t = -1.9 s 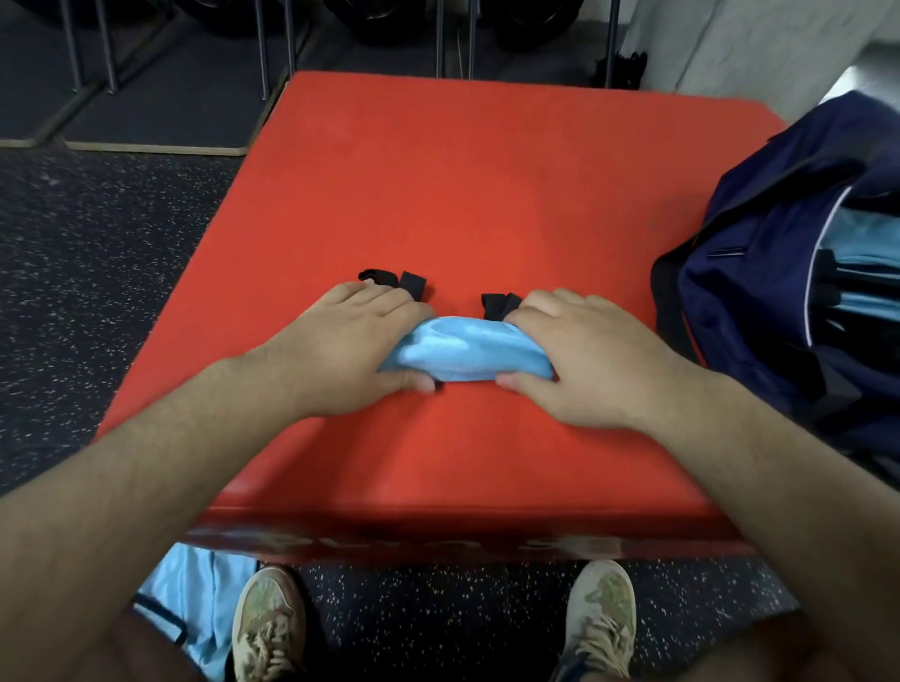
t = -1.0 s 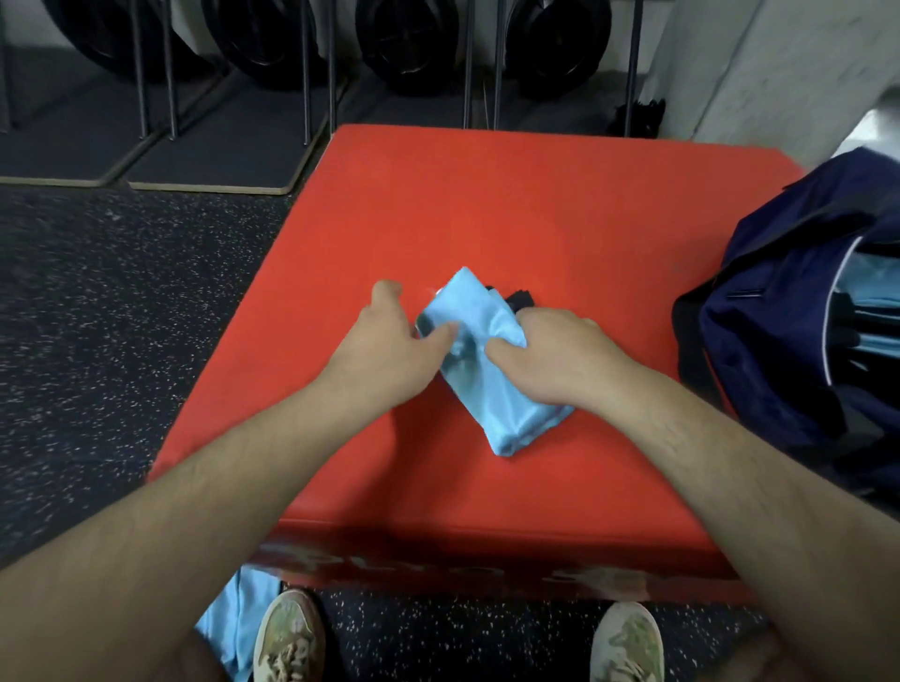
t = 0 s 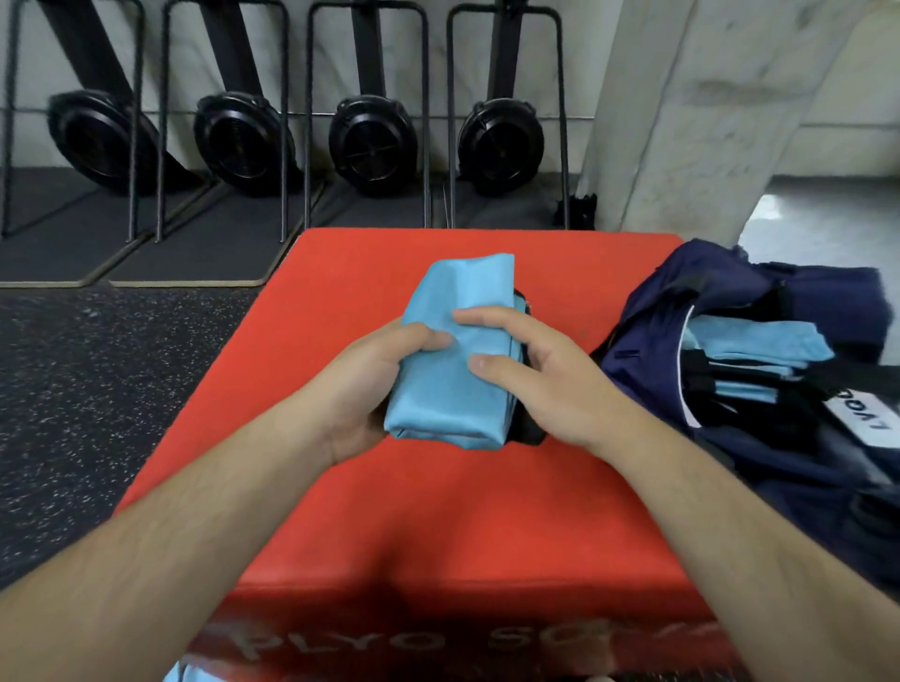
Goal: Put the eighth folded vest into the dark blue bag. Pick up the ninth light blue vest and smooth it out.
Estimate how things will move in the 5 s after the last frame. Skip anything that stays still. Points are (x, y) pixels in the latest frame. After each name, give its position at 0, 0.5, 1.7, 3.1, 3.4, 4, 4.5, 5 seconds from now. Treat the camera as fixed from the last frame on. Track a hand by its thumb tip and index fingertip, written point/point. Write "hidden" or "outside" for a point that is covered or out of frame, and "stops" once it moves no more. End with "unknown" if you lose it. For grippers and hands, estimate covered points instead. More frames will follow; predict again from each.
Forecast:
light blue sports vest: (457, 354) (664, 308) (732, 320) (738, 337) stops
light blue sports vest: (190, 674) (190, 674) (190, 674) (190, 674) (190, 674) (190, 674) (190, 674) outside
left hand: (447, 341)/(479, 337) (622, 344)/(598, 293) (671, 292)/(684, 243) (425, 316)/(419, 337) (173, 433)/(156, 464) outside outside outside
right hand: (470, 361)/(455, 318) (661, 328)/(703, 270) (727, 316)/(765, 313) (440, 323)/(439, 327) (187, 437)/(178, 448) outside outside outside/(80, 669)

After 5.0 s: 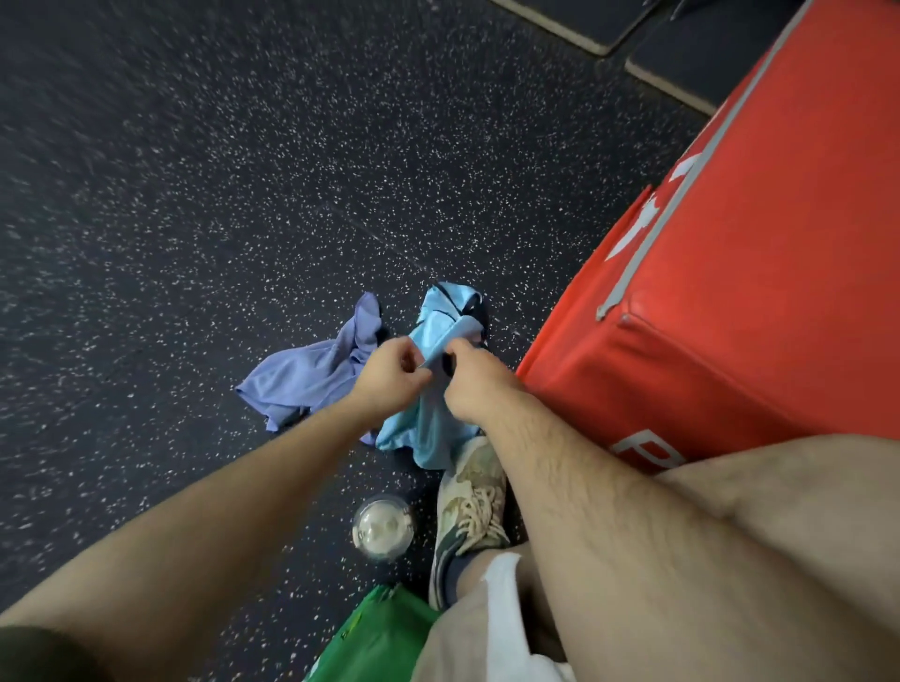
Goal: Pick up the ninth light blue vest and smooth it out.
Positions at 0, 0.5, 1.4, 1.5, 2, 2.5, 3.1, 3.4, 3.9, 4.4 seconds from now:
light blue sports vest: (436, 382) (477, 277) outside outside outside outside outside outside outside outside
left hand: (420, 373)/(414, 371) (562, 123)/(602, 40) outside outside outside outside outside outside outside unknown
right hand: (456, 384)/(448, 349) (595, 86)/(588, 92) outside outside outside outside outside outside unknown

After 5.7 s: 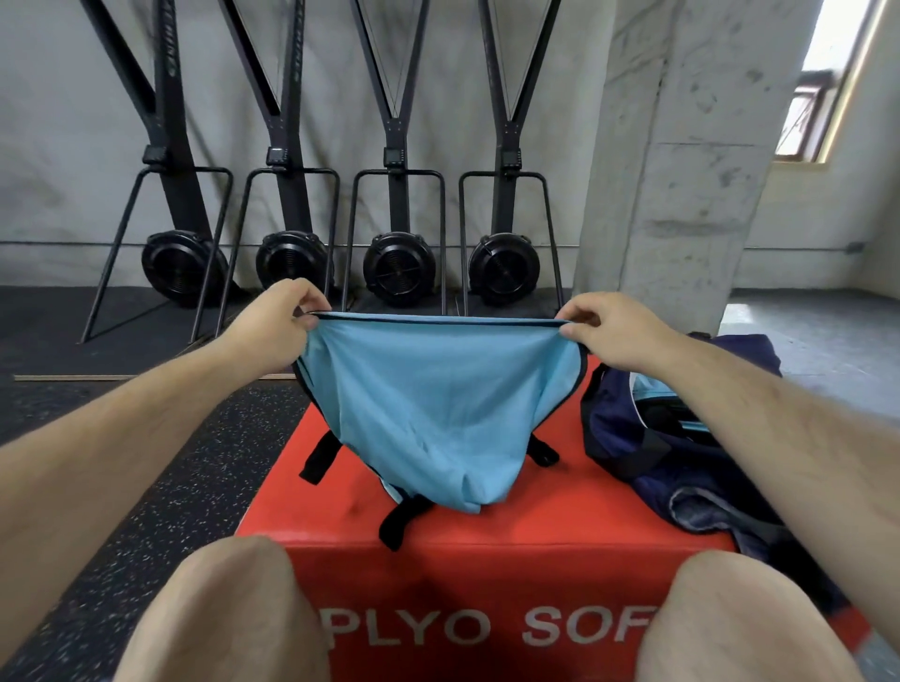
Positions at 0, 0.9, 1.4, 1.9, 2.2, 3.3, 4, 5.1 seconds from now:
light blue sports vest: (439, 405) (451, 270) (462, 268) (458, 306) (460, 305) (455, 342) (444, 333) (433, 380)
left hand: (310, 314)/(324, 310) (290, 81)/(312, 88) (362, 85)/(343, 88) (370, 186)/(333, 162) (318, 169)/(335, 181) (365, 279)/(335, 237) (345, 341)/(351, 316) (383, 427)/(380, 409)
right hand: (562, 327)/(557, 327) (644, 103)/(612, 112) (645, 81)/(632, 95) (580, 180)/(595, 180) (592, 193)/(568, 200) (537, 281)/(553, 252) (536, 349)/(521, 328) (494, 429)/(494, 419)

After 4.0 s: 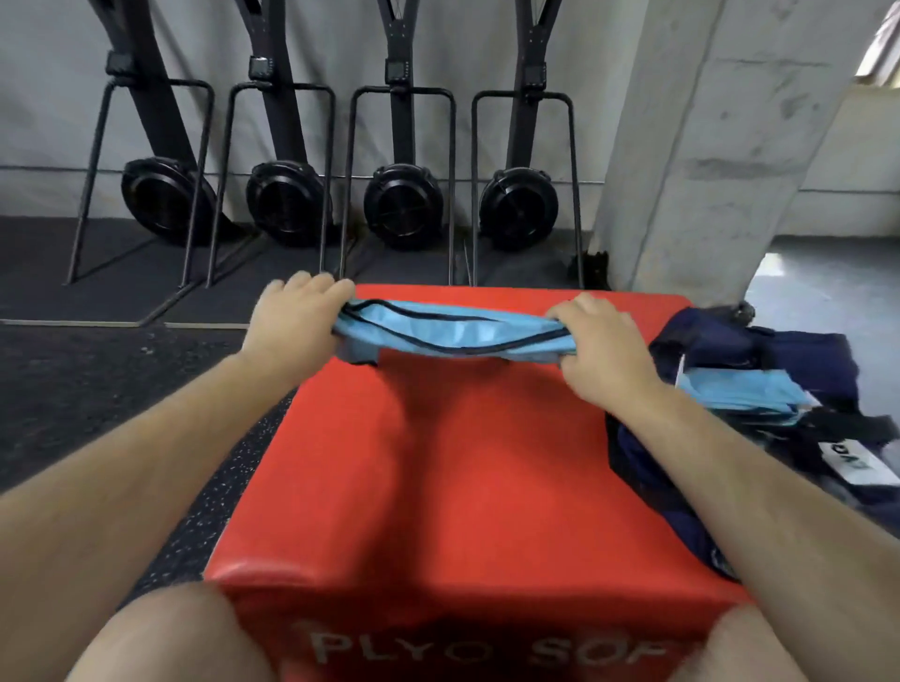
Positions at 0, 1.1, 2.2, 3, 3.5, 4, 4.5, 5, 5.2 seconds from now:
light blue sports vest: (453, 332) (438, 374) (439, 449) (440, 444) (442, 442) (443, 448) (453, 452) (459, 443) (458, 444)
left hand: (331, 339)/(338, 308) (380, 426)/(376, 406) (498, 541)/(482, 554) (534, 418)/(522, 411) (530, 416)/(525, 393) (464, 411)/(449, 387) (394, 405)/(389, 389) (312, 390)/(318, 377) (292, 384)/(299, 374)
right hand: (565, 355)/(549, 327) (507, 433)/(508, 422) (544, 537)/(554, 541) (563, 405)/(563, 383) (557, 384)/(585, 365) (477, 411)/(487, 386) (406, 412)/(410, 381) (346, 407)/(357, 382) (344, 408)/(354, 383)

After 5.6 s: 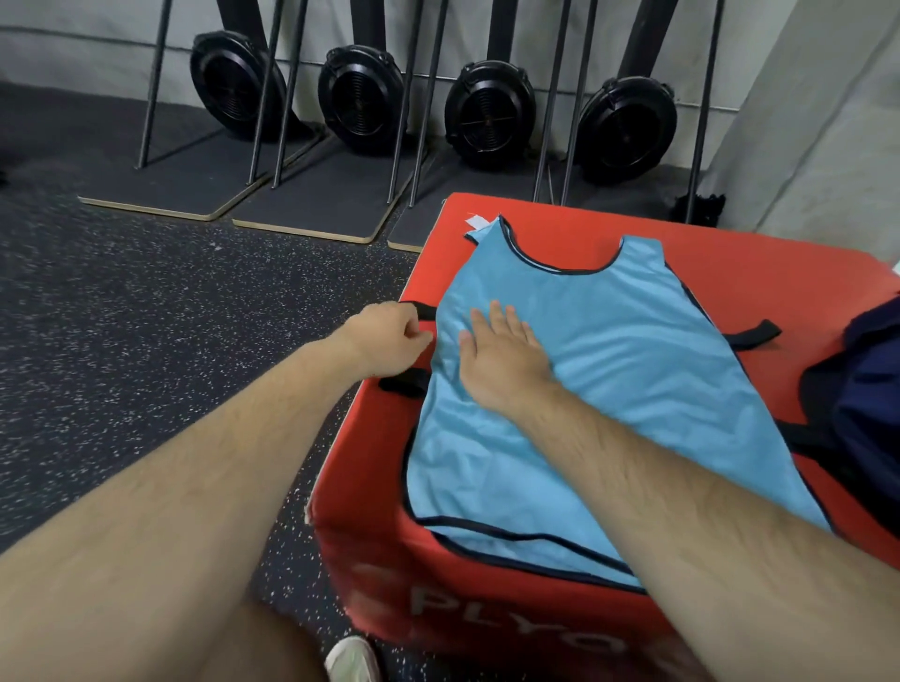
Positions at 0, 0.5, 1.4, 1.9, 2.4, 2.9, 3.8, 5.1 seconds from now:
light blue sports vest: (591, 401) (605, 411) (625, 446) (615, 438) (627, 434) (623, 437) (730, 503) (586, 454)
left hand: (425, 333)/(407, 341) (425, 368)/(388, 380) (456, 583)/(471, 546) (493, 578)/(501, 527) (607, 598)/(592, 548) (610, 572)/(626, 541) (467, 445)/(455, 454) (447, 305)/(458, 305)
right hand: (467, 333)/(477, 307) (458, 413)/(482, 368) (475, 606)/(490, 546) (537, 561)/(529, 528) (670, 578)/(651, 552) (818, 600)/(799, 576) outside (699, 359)/(702, 370)

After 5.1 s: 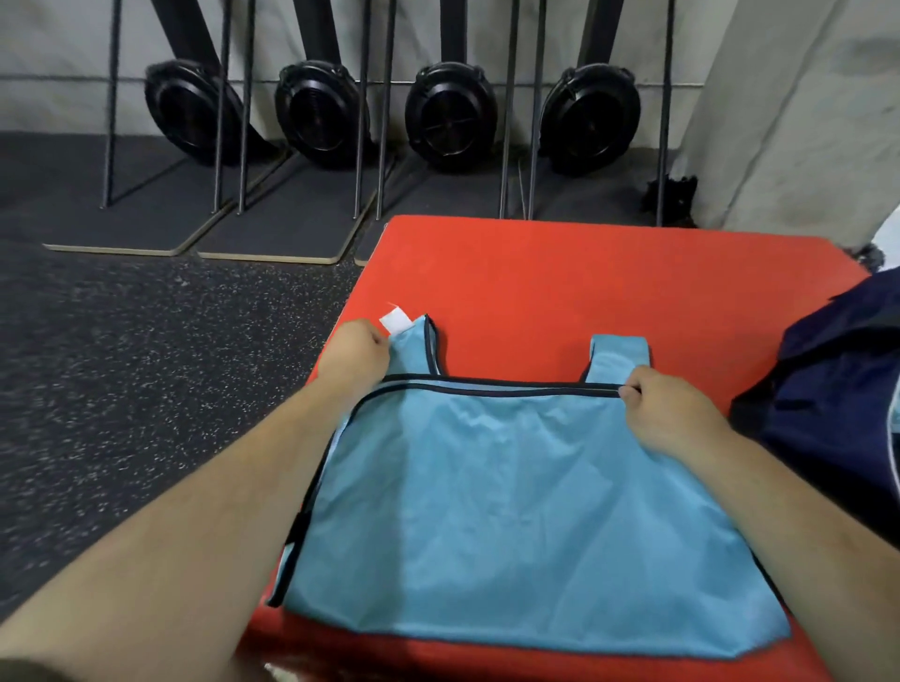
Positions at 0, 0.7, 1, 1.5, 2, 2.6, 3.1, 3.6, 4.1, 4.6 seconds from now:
light blue sports vest: (513, 499) (517, 498) (516, 466) (501, 456) (503, 448) (508, 371) (555, 282) (532, 279) (509, 413) (513, 443)
left hand: (365, 352)/(372, 354) (397, 388)/(389, 379) (396, 331)/(388, 335) (376, 331)/(380, 337) (383, 321)/(393, 314) (325, 215)/(345, 200) outside (233, 62)/(237, 13) (326, 492)/(349, 470) (345, 540)/(374, 509)
right hand: (628, 385)/(633, 396) (632, 368)/(635, 377) (652, 342)/(650, 353) (639, 346)/(639, 356) (632, 345)/(631, 326) (710, 258)/(714, 259) outside (891, 137)/(899, 106) (704, 526)/(689, 502) (670, 583)/(648, 539)

